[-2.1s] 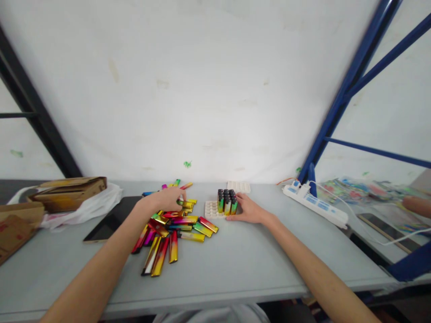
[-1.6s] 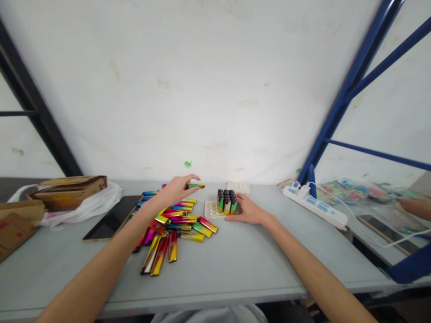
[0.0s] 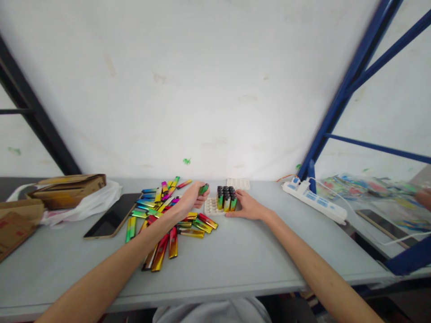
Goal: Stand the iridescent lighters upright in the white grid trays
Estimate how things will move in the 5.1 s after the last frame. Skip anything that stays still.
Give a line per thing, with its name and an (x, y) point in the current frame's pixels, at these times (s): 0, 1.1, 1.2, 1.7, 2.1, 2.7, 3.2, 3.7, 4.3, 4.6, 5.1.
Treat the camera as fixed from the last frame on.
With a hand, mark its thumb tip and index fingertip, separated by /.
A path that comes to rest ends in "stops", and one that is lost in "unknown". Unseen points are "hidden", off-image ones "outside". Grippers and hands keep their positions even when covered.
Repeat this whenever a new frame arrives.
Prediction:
green-gold lighter: (203, 190) (220, 204) stops
silver-gold lighter: hidden hidden hidden hidden hidden (198, 184) (204, 189) (208, 191) (212, 192) stops
left hand: (207, 184)/(204, 194) (223, 203)/(225, 201) (223, 204)/(225, 201) (203, 196)/(202, 196) unknown

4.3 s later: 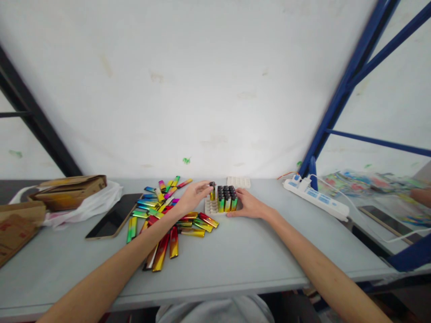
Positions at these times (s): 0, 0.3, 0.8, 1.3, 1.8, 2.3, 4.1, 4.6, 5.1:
magenta-gold lighter: hidden hidden hidden (190, 194) (201, 186) (202, 183) (184, 199) stops
left hand: (214, 189)/(215, 189) (215, 193)/(217, 191) (191, 193)/(196, 189) (187, 195)/(187, 194) (209, 182)/(206, 187) (209, 178)/(208, 187) unknown

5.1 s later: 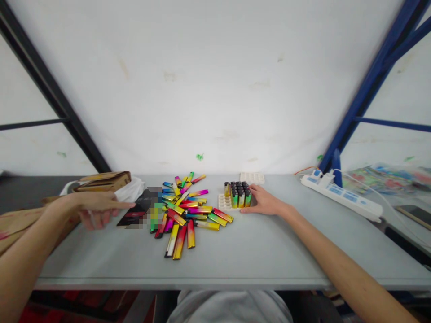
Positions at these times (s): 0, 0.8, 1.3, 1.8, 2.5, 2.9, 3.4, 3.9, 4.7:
magenta-gold lighter: (199, 193) (200, 192) (214, 172) (205, 177) (210, 180) (209, 180) (210, 185) (211, 187) (224, 189)
left hand: (132, 200)/(107, 212) (201, 192)/(200, 191) (218, 173)/(217, 173) (214, 172)/(211, 181) (219, 179)/(217, 179) (220, 179)/(216, 187) (214, 175)/(212, 190) (215, 179)/(214, 190) (226, 189)/(227, 185)

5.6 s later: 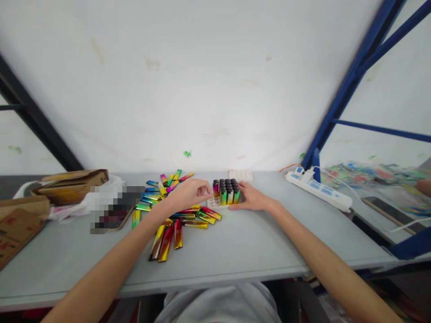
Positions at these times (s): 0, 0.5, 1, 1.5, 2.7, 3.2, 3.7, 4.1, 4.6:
red-gold lighter: (211, 213) (212, 211) (198, 186) (198, 185) (216, 191) stops
green-gold lighter: (206, 217) (206, 217) (206, 217) (206, 217) (206, 217) (206, 217) (206, 217) (206, 218) (204, 186)
left hand: (212, 197)/(209, 196) (207, 212)/(207, 208) (207, 177)/(207, 181) (203, 176)/(199, 191) (216, 191)/(218, 188) (217, 192)/(222, 186) (203, 210)/(202, 208) (200, 220)/(202, 215) (208, 182)/(207, 181)

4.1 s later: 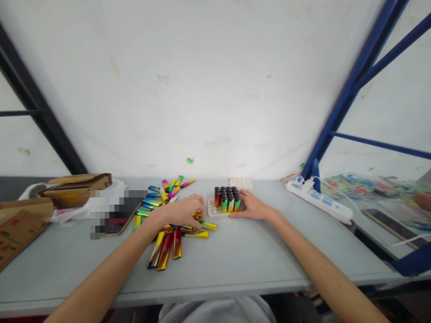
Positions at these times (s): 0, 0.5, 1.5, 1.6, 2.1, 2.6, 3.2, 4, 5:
green-gold lighter: (207, 225) (207, 193) (201, 190) (201, 190) (212, 195) (218, 204) stops
silver-gold lighter: hidden hidden hidden hidden hidden hidden hidden (199, 199) (201, 182)
left hand: (201, 227)/(203, 222) (210, 188)/(210, 188) unknown

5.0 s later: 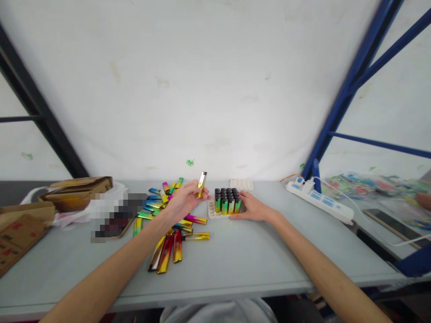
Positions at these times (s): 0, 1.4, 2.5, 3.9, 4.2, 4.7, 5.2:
silver-gold lighter: (201, 184) (204, 190) (218, 207) stops
magenta-gold lighter: (196, 219) (196, 219) (196, 219) (205, 203) (198, 188) stops
left hand: (203, 191)/(196, 190) (211, 188)/(204, 200) (222, 206)/(221, 203) (201, 209)/(199, 208) (202, 188)/(199, 190) (199, 179)/(197, 193) (200, 184)/(200, 194)

